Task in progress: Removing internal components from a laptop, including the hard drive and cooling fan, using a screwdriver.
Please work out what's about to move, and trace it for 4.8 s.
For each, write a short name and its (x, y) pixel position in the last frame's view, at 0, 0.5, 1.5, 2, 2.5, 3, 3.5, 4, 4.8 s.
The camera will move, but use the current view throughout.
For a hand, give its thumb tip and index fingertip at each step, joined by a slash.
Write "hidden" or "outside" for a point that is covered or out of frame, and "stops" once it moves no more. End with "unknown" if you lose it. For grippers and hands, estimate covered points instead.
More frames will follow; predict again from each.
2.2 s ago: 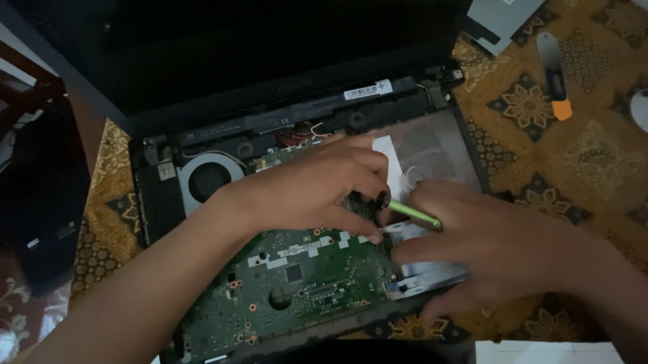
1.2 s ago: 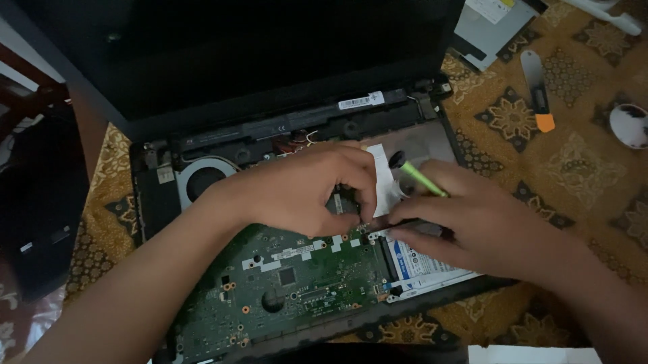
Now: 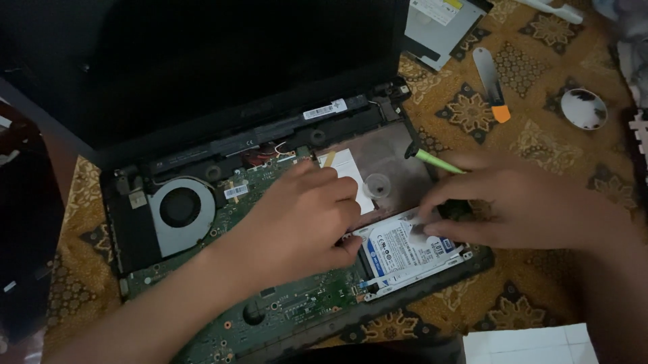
green-handled screwdriver: (435, 162) (426, 164) (424, 164) (421, 159) (425, 154) (425, 149) (427, 143) (432, 136) hidden
hard drive in metal caddy: (412, 250) (412, 250) (413, 253) (412, 253) (409, 251) (407, 247) (409, 243) (423, 239) (549, 48)
left hand: (352, 235)/(335, 230) (354, 238)/(342, 231) (363, 249)/(351, 247) (367, 254)/(348, 254) (367, 252)/(349, 245) (367, 244)/(350, 237) (363, 231)/(346, 227) (364, 216)/(353, 201) (353, 168)/(349, 174)
right hand: (436, 235)/(424, 225) (426, 242)/(404, 211) (426, 241)/(406, 214) (423, 236)/(412, 220) (425, 235)/(413, 221) (424, 229)/(411, 211) (422, 221)/(409, 206) (426, 201)/(415, 202) (596, 35)/(591, 41)

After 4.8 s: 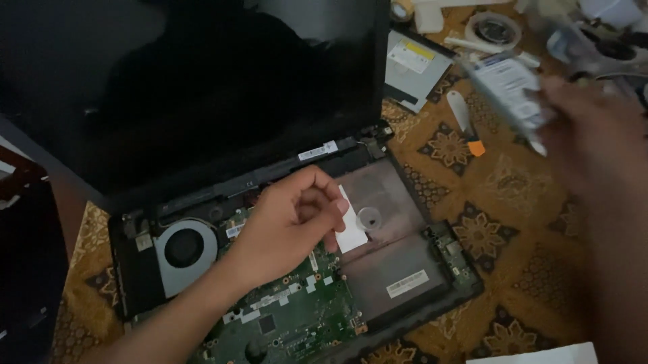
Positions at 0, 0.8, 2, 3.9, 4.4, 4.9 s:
hard drive in metal caddy: (508, 93) (433, 76) stops
left hand: (344, 204)/(342, 210) (341, 203)/(337, 207) (341, 237)/(355, 241) (144, 204)/(145, 220) (148, 205)/(147, 221) (154, 213)/(162, 213)
right hand: (545, 83)/(542, 87) (463, 76)/(457, 78) (527, 114)/(496, 110) unknown

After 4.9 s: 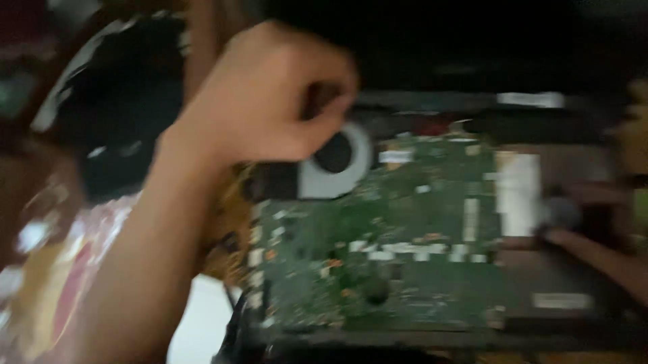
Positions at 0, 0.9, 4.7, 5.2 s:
small round clear plastic cup: (559, 214) (580, 200) hidden (573, 200)
left hand: (340, 105)/(342, 108) (319, 113)/(359, 114) (234, 175)/(278, 148) (234, 168)/(274, 174)
right hand: (557, 237)/(576, 199) (582, 215)/(596, 172) unknown

